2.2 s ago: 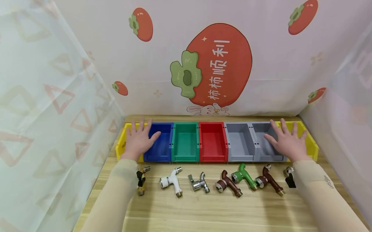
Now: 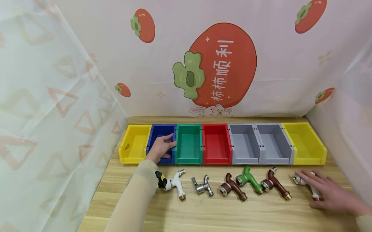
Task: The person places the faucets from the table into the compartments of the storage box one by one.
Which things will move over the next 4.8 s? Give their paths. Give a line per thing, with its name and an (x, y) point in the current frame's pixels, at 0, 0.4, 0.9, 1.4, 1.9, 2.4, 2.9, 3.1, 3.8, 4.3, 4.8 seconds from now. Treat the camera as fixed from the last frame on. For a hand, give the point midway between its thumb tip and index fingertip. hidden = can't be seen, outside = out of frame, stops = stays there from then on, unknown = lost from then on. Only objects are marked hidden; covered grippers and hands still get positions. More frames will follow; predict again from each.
white faucet: (310, 182) (311, 183) (311, 183) (315, 179) (314, 155) (308, 142) (307, 138) (306, 138) (303, 139) (298, 138) (299, 138)
right hand: (301, 189) (302, 190) (302, 190) (306, 187) (305, 168) (306, 153) (303, 148) (300, 148) (296, 144) (296, 145) (293, 149)

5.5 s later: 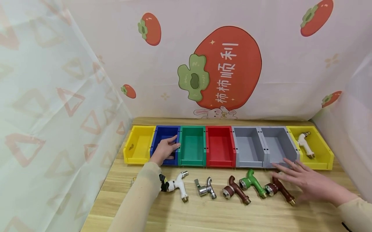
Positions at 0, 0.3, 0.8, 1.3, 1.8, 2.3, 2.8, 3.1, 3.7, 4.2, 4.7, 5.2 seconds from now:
brown faucet with brass thread: (278, 186) (278, 186) (279, 187) (279, 181) (284, 167) (286, 153) (285, 146) (283, 145) (281, 145) (279, 147) stops
right hand: (281, 190) (279, 198) (278, 200) (277, 190) (282, 178) (281, 165) (282, 157) (281, 156) (278, 155) (276, 155) (275, 153) (277, 151)

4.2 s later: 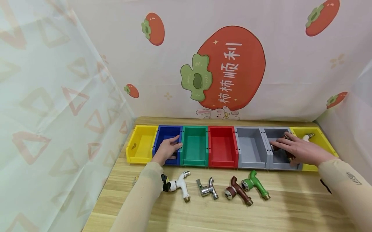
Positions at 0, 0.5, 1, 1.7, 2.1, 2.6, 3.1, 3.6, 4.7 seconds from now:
right hand: (279, 156) (278, 154) (280, 153) (281, 154) (279, 155) (265, 177) (257, 195) (256, 200) (251, 198)

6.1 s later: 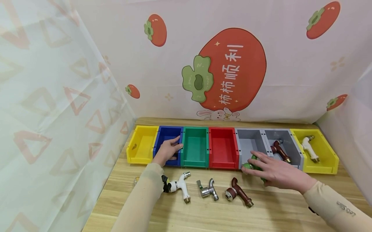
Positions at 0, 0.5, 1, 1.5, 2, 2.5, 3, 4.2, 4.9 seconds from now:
green faucet: (255, 166) (254, 152) stops
right hand: (252, 179) (252, 165) (253, 160) stops

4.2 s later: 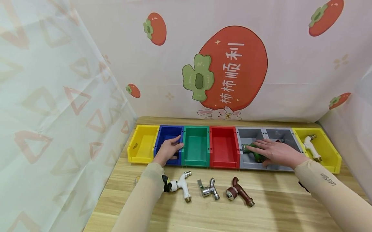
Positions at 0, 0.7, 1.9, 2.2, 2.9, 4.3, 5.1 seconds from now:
brown faucet with chrome cap: (238, 190) (238, 190) (238, 190) (238, 190) (238, 191) (235, 177) (233, 156)
right hand: (254, 158) (252, 159) (244, 185) (242, 199) (237, 208) (231, 190) (231, 165)

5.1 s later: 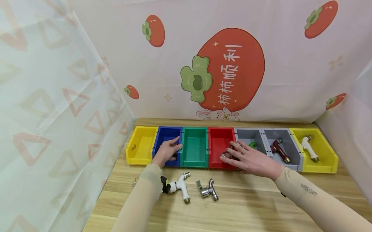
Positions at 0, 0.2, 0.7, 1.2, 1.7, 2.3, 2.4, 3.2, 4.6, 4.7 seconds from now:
brown faucet with chrome cap: (232, 157) (231, 153) (226, 148) (224, 148) stops
right hand: (229, 166) (229, 164) (224, 159) (221, 158) (221, 157) (221, 157) (221, 157) (231, 140) (235, 145) (235, 145)

